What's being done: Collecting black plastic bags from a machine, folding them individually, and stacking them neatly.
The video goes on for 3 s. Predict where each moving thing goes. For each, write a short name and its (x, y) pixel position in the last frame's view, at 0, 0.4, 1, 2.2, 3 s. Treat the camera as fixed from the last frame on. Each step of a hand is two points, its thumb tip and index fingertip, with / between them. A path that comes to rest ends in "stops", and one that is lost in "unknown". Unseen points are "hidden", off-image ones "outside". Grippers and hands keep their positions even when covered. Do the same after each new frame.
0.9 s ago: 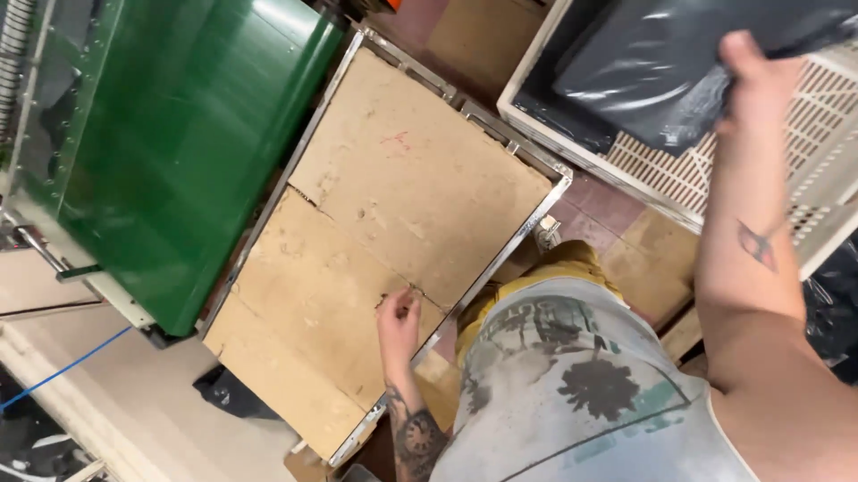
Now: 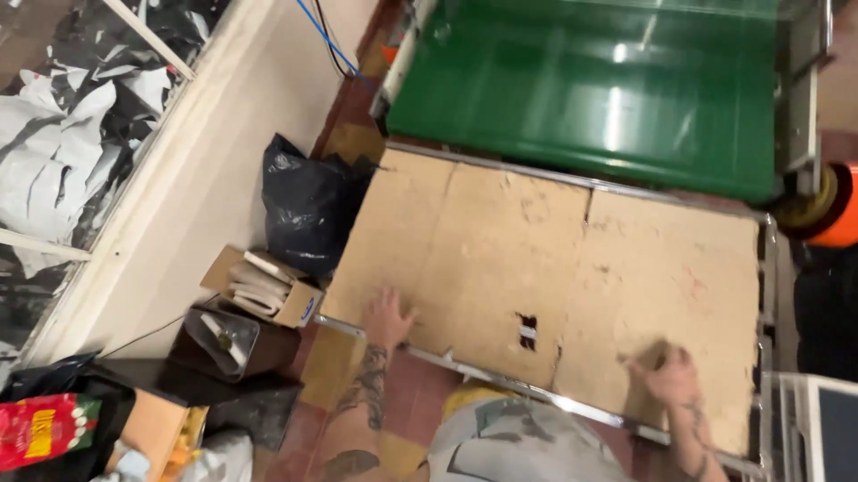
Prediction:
left hand: (415, 311)/(395, 286) (415, 311)/(397, 288) (402, 315)/(394, 294) (402, 315)/(396, 298) (385, 285)/(387, 288)
right hand: (628, 363)/(672, 345) (602, 368)/(657, 333) (602, 362)/(661, 334) stops

